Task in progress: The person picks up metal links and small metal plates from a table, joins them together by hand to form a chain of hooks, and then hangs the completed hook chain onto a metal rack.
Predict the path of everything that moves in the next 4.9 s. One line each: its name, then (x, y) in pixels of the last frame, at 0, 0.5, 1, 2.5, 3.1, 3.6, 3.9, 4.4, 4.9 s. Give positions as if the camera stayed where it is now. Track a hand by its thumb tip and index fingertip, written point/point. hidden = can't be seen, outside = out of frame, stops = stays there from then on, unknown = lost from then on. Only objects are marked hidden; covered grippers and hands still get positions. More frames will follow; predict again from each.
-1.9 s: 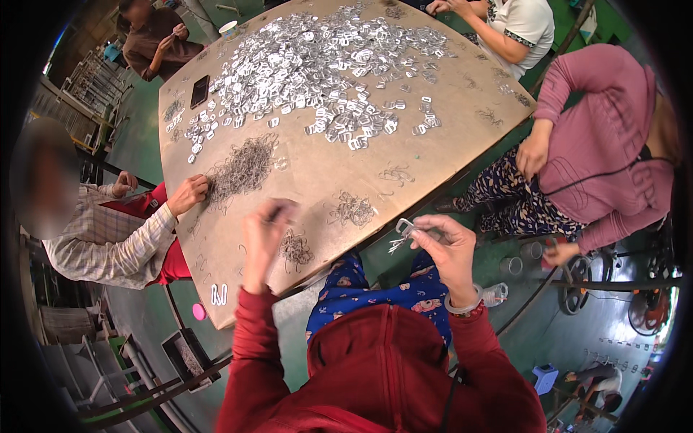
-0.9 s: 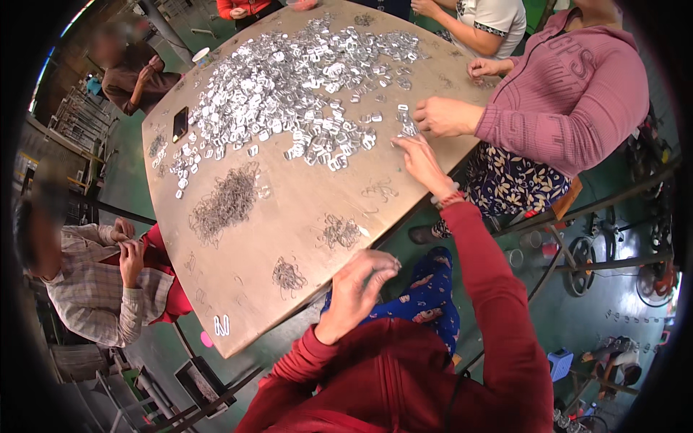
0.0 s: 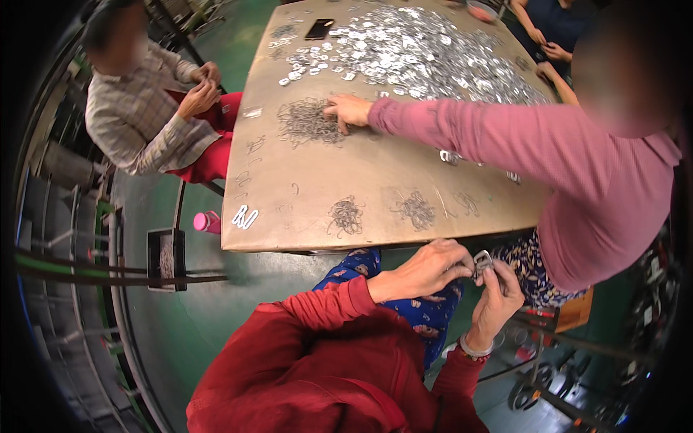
chain of metal hooks: (476, 273) (432, 262) (440, 278) (428, 260) (423, 282) (426, 283) (431, 278) (431, 268) (459, 277)
small slotted metal plate: (482, 260) (466, 266) (469, 272) (458, 271) (455, 282) (459, 284) (452, 278) hidden hidden
left hand: (466, 274)/(467, 267) (292, 146)/(292, 145) (257, 112)/(255, 116) (316, 185)/(315, 181) (347, 204)/(352, 197) (361, 192)/(359, 188) (330, 180)/(332, 173) (367, 185)/(367, 187) (451, 276)/(456, 270)
right hand: (485, 270)/(493, 262) (468, 270)/(473, 264) (474, 279)/(481, 273) (465, 278)/(472, 273) (460, 290)/(468, 283) (463, 290)/(471, 285) (459, 284)/(465, 279) (446, 276)/(450, 266) (458, 282)/(464, 276)

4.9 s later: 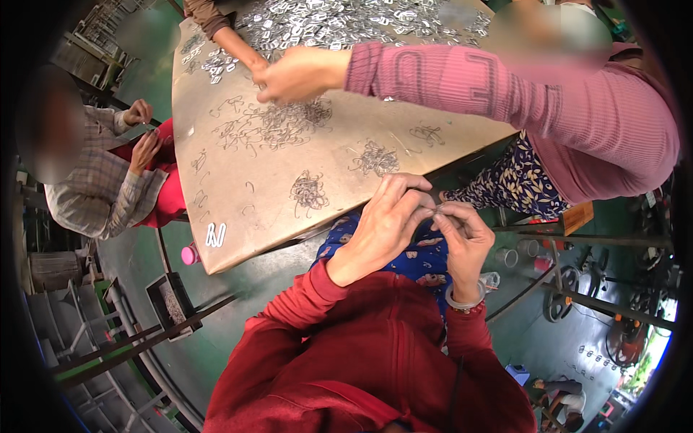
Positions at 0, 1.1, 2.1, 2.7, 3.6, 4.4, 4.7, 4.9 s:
chain of metal hooks: (434, 210) hidden (440, 199) (398, 200) (429, 198) (414, 207) (422, 196) (428, 189)
small slotted metal plate: hidden (422, 84) (447, 183) (427, 196) hidden hidden hidden hidden
small slotted metal plate: hidden hidden hidden hidden hidden (379, 100) (392, 101) (423, 155)
left hand: (425, 212)/(427, 204) (421, 214)/(423, 210) (431, 205)/(431, 197) (309, 158)/(309, 152) (414, 202)/(414, 197) (408, 209)/(409, 204) (422, 209)/(425, 204) (421, 199)/(422, 191)
right hand: (436, 216)/(440, 207) (421, 96)/(422, 92) (457, 192)/(459, 179) (437, 200)/(438, 189) (438, 179)/(433, 173) (387, 98)/(382, 91) (395, 110)/(394, 95) (432, 163)/(434, 145)

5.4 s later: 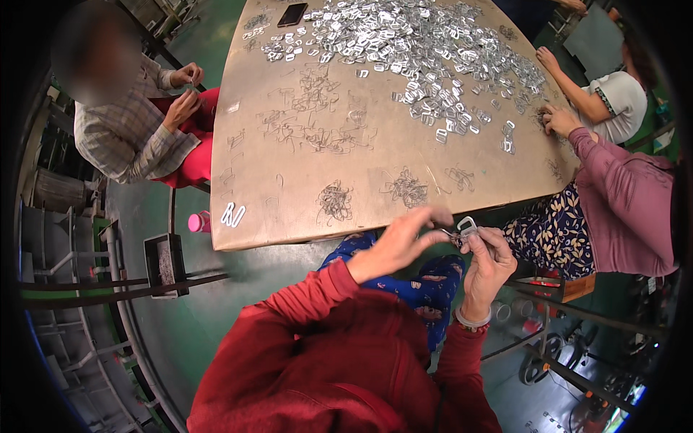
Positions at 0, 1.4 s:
chain of metal hooks: (452, 235) (424, 236)
small slotted metal plate: (467, 226) (449, 238)
left hand: (443, 235)/(446, 218) (345, 133)/(342, 129)
right hand: (471, 237)/(478, 231) (454, 247)/(460, 243)

